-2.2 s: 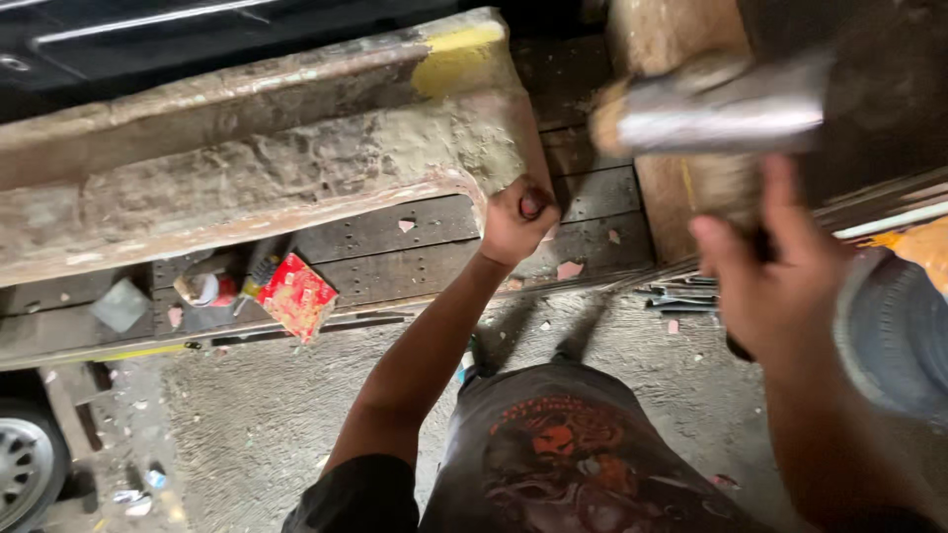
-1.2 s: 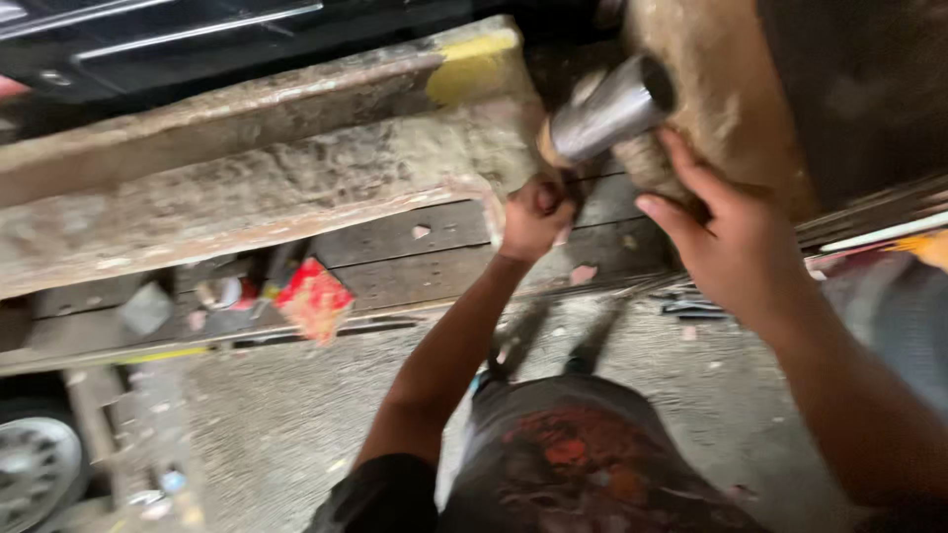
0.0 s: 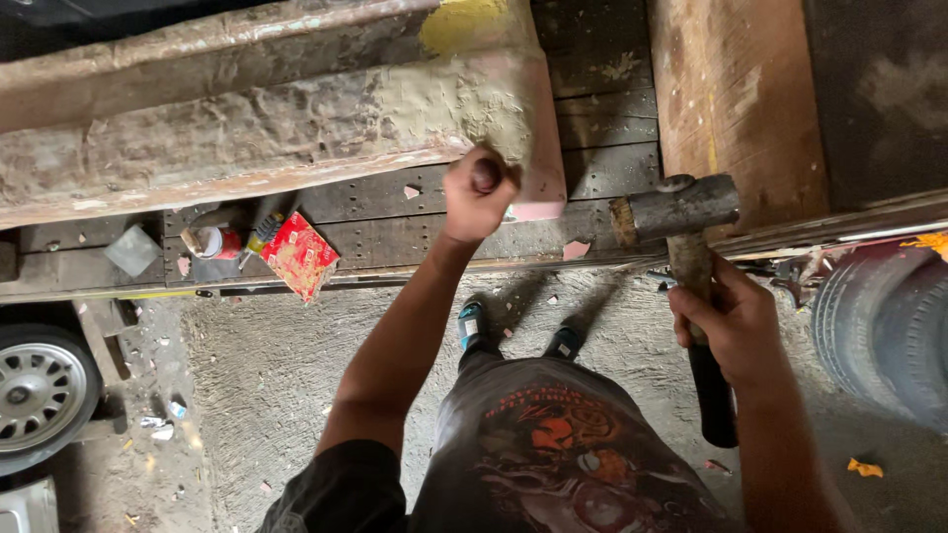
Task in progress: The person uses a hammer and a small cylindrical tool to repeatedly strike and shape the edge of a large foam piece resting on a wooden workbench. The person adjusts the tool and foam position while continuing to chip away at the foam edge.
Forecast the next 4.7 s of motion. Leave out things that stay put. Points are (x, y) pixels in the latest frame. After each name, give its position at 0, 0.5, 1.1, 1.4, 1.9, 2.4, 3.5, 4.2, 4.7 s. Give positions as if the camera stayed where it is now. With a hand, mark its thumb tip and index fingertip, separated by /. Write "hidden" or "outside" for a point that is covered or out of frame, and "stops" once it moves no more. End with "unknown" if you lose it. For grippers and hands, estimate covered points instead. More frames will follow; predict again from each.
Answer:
metal-headed hammer with black grip: (690, 269) (708, 266) (707, 264) (741, 236) (699, 229) (686, 237) (456, 154) (479, 146) (501, 169)
red-handled screwdriver: (486, 178) (572, 177) (602, 185) (608, 193) (582, 185) (474, 195) (303, 256) (233, 244) (247, 250)
long beige foam piece with yellow patch: (274, 107) (274, 107) (274, 107) (274, 107) (274, 107) (274, 107) (123, 146) (114, 140) (122, 145)
left hand: (516, 169)/(502, 176) (589, 183)/(585, 180) (615, 201)/(611, 186) (622, 211)/(607, 199) (615, 203)/(612, 187) (498, 193)/(474, 202) (268, 209)/(266, 226) (175, 199)/(172, 216) (194, 200)/(200, 227)
right hand: (675, 295)/(676, 268) (698, 289)/(693, 271) (691, 293)/(699, 247) (719, 270)/(728, 252) (688, 261)/(723, 205) (656, 262)/(668, 258) (431, 175)/(453, 173) (464, 164)/(486, 142) (481, 176)/(508, 140)

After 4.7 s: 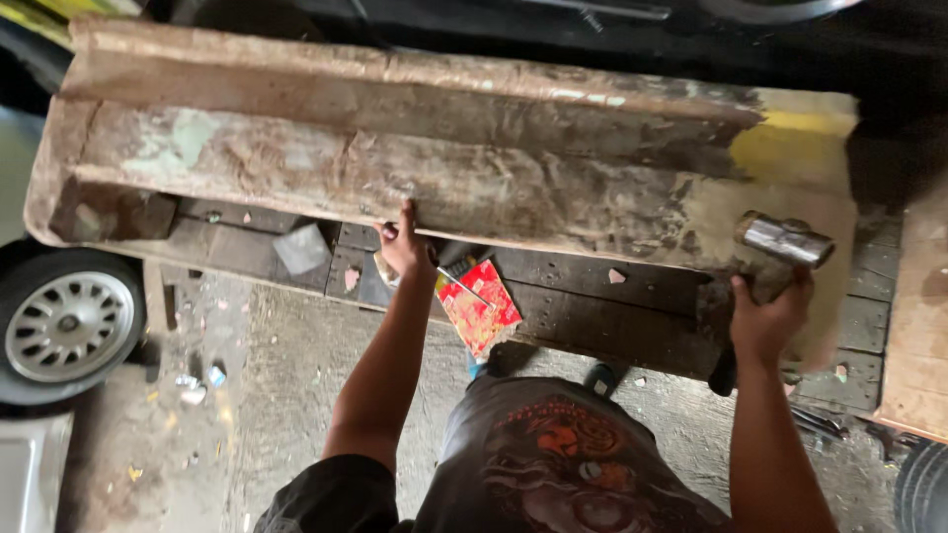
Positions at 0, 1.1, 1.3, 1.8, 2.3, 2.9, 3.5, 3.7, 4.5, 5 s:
metal-headed hammer with black grip: (767, 281) (835, 294) (910, 326) outside outside outside outside outside outside outside
red-handled screwdriver: (437, 269) (431, 267) (512, 252) (937, 308) outside (942, 327) outside outside outside outside
long beige foam piece with yellow patch: (437, 160) (518, 148) (749, 220) stops
left hand: (404, 204)/(394, 231) (416, 214)/(410, 232) (530, 230)/(515, 234) outside outside outside outside outside outside outside
right hand: (732, 277)/(791, 258) (792, 292)/(832, 282) (858, 328)/(872, 329) outside outside outside outside outside outside outside

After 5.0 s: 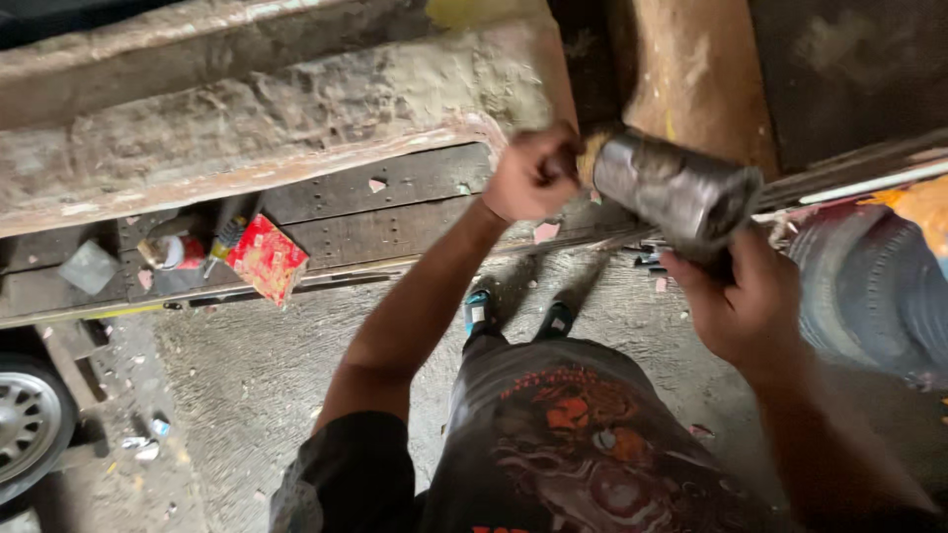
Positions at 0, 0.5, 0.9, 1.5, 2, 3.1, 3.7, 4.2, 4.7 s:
metal-headed hammer with black grip: (704, 244) (717, 244) (729, 248) (727, 248) (725, 251) (782, 258) (755, 250) (770, 226) (756, 216)
red-handled screwdriver: (557, 164) (571, 196) (588, 169) (602, 176) (612, 174) (621, 183) (620, 170) (588, 157) (571, 156)
left hand: (571, 175)/(573, 177) (573, 200)/(578, 207) (594, 181)/(593, 183) (600, 195)/(605, 187) (610, 191)/(609, 184) (631, 205)/(630, 198) (627, 194)/(617, 178) (610, 167)/(601, 165) (593, 155)/(574, 161)
right hand: (671, 268)/(696, 242) (696, 261)/(700, 240) (706, 264)/(712, 253) (707, 266)/(712, 257) (706, 266)/(708, 251) (736, 272)/(757, 252) (727, 265)/(755, 219) (747, 243)/(795, 176) (730, 237)/(774, 165)

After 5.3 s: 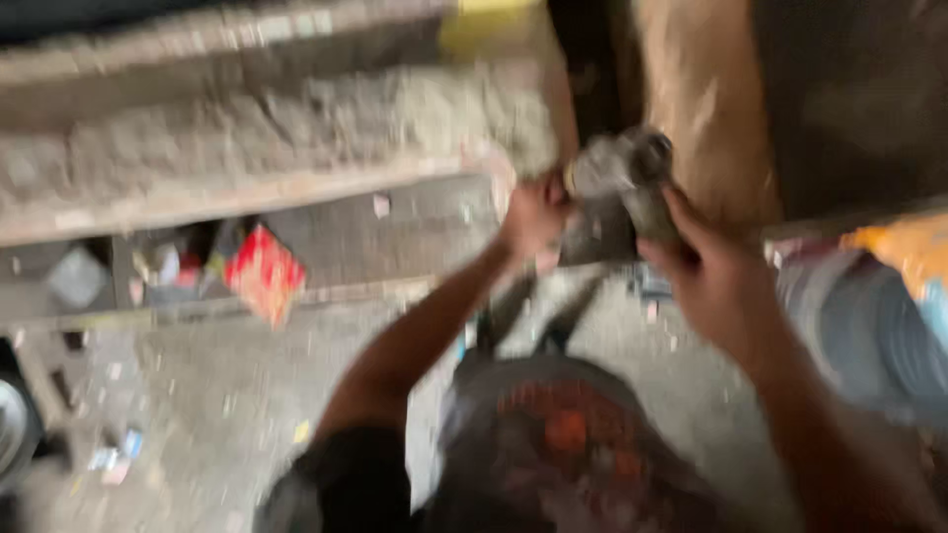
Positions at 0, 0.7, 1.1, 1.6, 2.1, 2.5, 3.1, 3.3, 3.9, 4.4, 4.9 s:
metal-headed hammer with black grip: (652, 219) (702, 213) (696, 203) (677, 192) (705, 193) (706, 193) (712, 195) (705, 196) (696, 194) (698, 195) (702, 248)
red-handled screwdriver: (552, 192) (543, 167) (561, 176) (550, 186) (467, 159) (474, 158) (475, 167) (463, 177) (453, 178) (512, 197) (563, 280)
left hand: (577, 198)/(562, 191) (567, 166)/(555, 164) (583, 175)/(571, 170) (575, 189)/(565, 172) (497, 146)/(486, 156) (502, 144)/(491, 154) (501, 154)/(489, 163) (487, 159)/(476, 170) (472, 158)/(463, 171) (532, 189)/(523, 191) (596, 288)/(574, 284)
right hand: (644, 232)/(668, 166) (681, 234)/(715, 165) (667, 215)/(708, 152) (658, 205)/(691, 132) (689, 212)/(722, 143) (689, 216)/(720, 148) (691, 213)/(723, 143) (686, 217)/(716, 150) (677, 216)/(704, 150) (679, 217)/(706, 151) (684, 270)/(700, 228)

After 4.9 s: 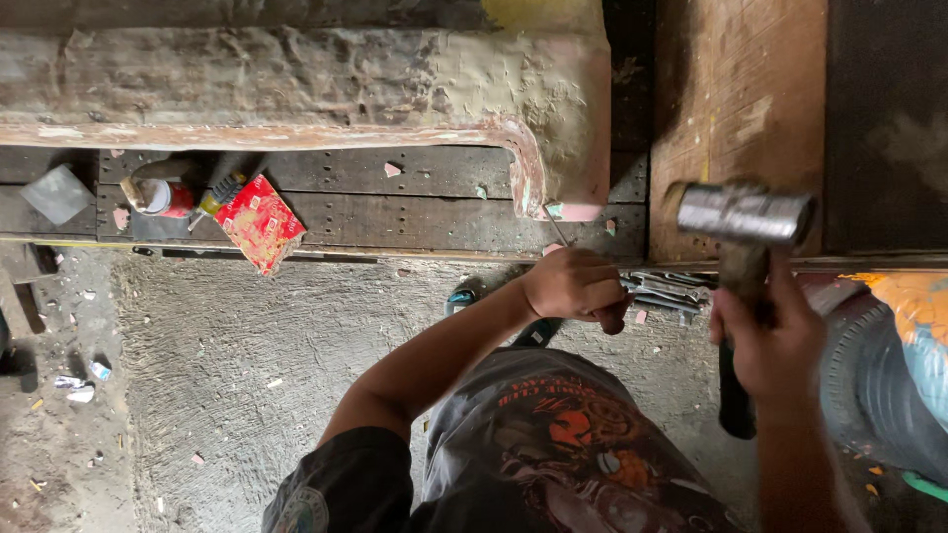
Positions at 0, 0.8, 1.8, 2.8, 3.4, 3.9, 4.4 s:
metal-headed hammer with black grip: (742, 275) (696, 347) (714, 357) (686, 369) (695, 342) (749, 290) (770, 291)
red-handled screwdriver: (590, 287) (585, 270) (578, 278) (578, 265) (593, 242) (593, 202) (608, 288)
left hand: (623, 300)/(601, 293) (596, 264)/(597, 257) (610, 291)/(592, 275) (594, 260)/(591, 257) (601, 233)/(606, 230) (617, 198)/(604, 188) (620, 281)/(617, 271)
right hand: (720, 295)/(744, 255) (675, 366)/(693, 347) (692, 374)/(702, 368) (662, 361)/(683, 351) (674, 354)/(698, 344) (693, 303)/(740, 247) (737, 311)/(756, 283)

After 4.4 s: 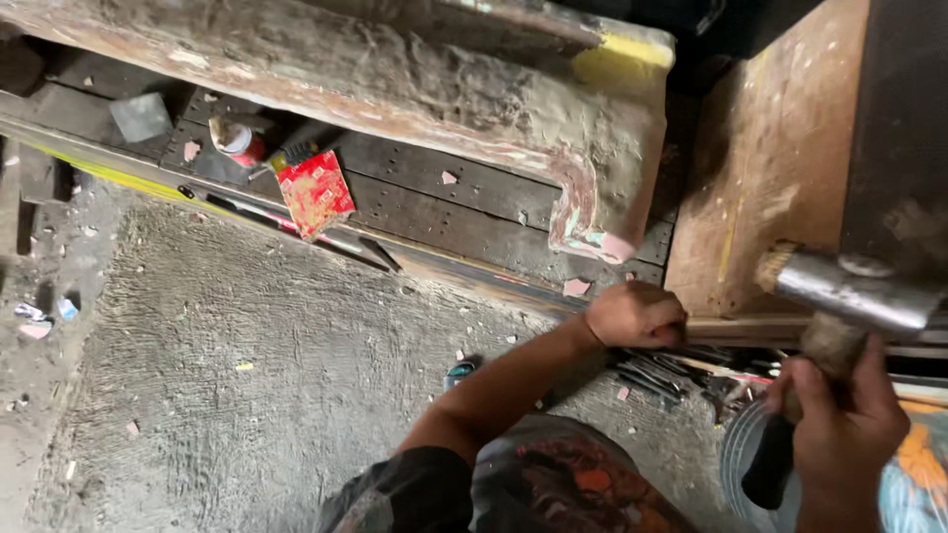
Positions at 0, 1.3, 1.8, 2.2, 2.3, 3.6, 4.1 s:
metal-headed hammer with black grip: (831, 349) (839, 337) (819, 284) (876, 285) (869, 293) (789, 295) (755, 231)
red-handled screwdriver: (659, 329) (669, 240) (673, 236) (667, 200) (649, 190) (611, 186) (620, 200)
left hand: (671, 324)/(672, 314) (678, 263)/(674, 254) (677, 262)/(671, 239) (673, 228)/(662, 223) (663, 203)/(657, 199) (635, 191)/(620, 192) (651, 218)/(627, 214)
right hand: (797, 362)/(817, 340) (799, 345)/(854, 306) (799, 300)/(864, 249) (830, 304)/(895, 257) (834, 311)/(898, 266) (768, 307)/(812, 256) (740, 259)/(777, 201)

